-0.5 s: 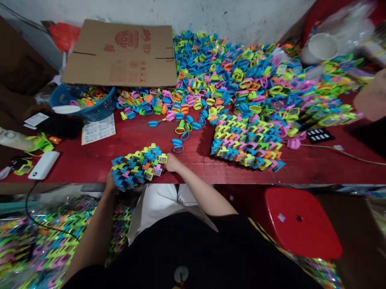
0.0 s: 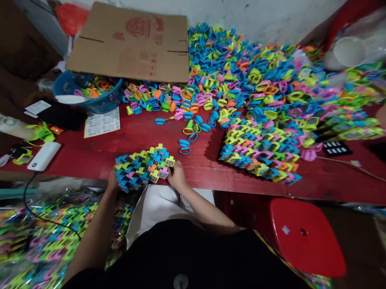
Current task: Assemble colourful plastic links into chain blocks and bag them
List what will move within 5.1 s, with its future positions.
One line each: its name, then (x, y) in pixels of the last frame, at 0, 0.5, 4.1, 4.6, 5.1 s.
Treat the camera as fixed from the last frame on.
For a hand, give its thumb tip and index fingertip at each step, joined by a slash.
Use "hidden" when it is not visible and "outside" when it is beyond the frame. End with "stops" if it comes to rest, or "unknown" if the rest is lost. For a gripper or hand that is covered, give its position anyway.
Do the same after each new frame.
multicoloured link block, mostly blue and yellow: (142, 168) (142, 163) (143, 158) stops
yellow plastic link: (170, 162) (169, 154) hidden hidden hidden
pink plastic link: (179, 116) (179, 116) (169, 159) stops
right hand: (166, 167)/(163, 166) (167, 167)/(159, 162) (165, 162)/(165, 160) (165, 163)/(165, 160) (163, 161)/(162, 157)

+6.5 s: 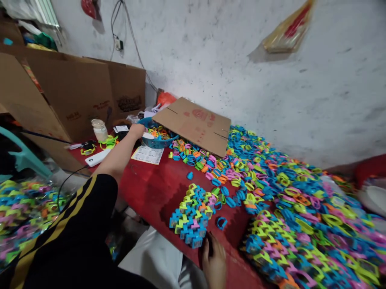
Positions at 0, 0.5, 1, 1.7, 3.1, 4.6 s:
multicoloured link block, mostly blue and yellow: (193, 214) (193, 214) (193, 214) (193, 214) (193, 214) (204, 226)
clear plastic bag: hidden hidden (157, 124) (151, 196) outside (232, 236)
clear plastic bag: hidden hidden (158, 125) (157, 199) (152, 202) (152, 202)
left hand: (144, 133)/(144, 132) (148, 133)/(149, 131) (163, 110)/(165, 109) (161, 195)/(160, 197) (174, 247)/(181, 223) (179, 232)/(175, 239)
right hand: (206, 240)/(202, 233) (206, 239)/(204, 233) (208, 239)/(206, 232) (206, 247)/(204, 236) (225, 274)/(215, 276) (218, 258)/(208, 260)

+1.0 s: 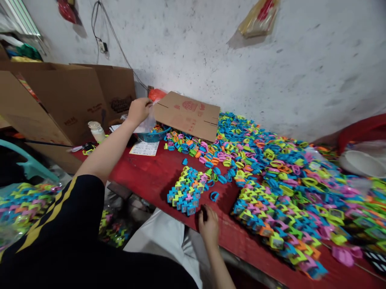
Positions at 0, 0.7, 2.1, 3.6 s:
multicoloured link block, mostly blue and yellow: (188, 190) (188, 190) (188, 190) (195, 198)
clear plastic bag: (147, 119) (149, 182) (187, 248) (218, 202)
clear plastic bag: (147, 119) (154, 181) (150, 184) (150, 184)
left hand: (149, 105)/(152, 105) (158, 180)/(157, 182) (168, 211)/(174, 196) (174, 204)/(173, 212)
right hand: (202, 210)/(201, 207) (196, 211)/(195, 205) (207, 222)/(202, 228) (208, 220)/(202, 224)

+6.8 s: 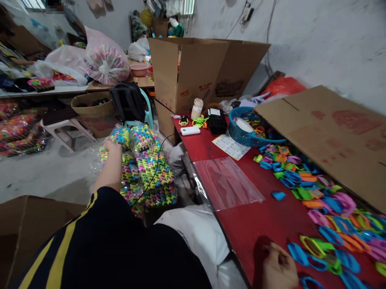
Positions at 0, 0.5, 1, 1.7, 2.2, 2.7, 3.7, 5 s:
multicoloured link block, mostly blue and yellow: (120, 137) (126, 139) (132, 142) hidden hidden hidden hidden hidden
multicoloured link block, mostly yellow and pink: hidden hidden hidden outside outside outside outside (280, 276)
clear plastic bag: (109, 149) (116, 149) (130, 145) hidden hidden hidden hidden hidden
clear plastic bag: (227, 182) (227, 182) (225, 176) (234, 216) outside outside (226, 275) outside
left hand: (125, 128)/(123, 129) (131, 133)/(132, 131) (206, 200)/(223, 187) unknown
right hand: (270, 244)/(273, 247) (266, 238)/(267, 242) (284, 261)/(277, 258) outside (247, 258)/(251, 246) outside outside/(251, 287) outside

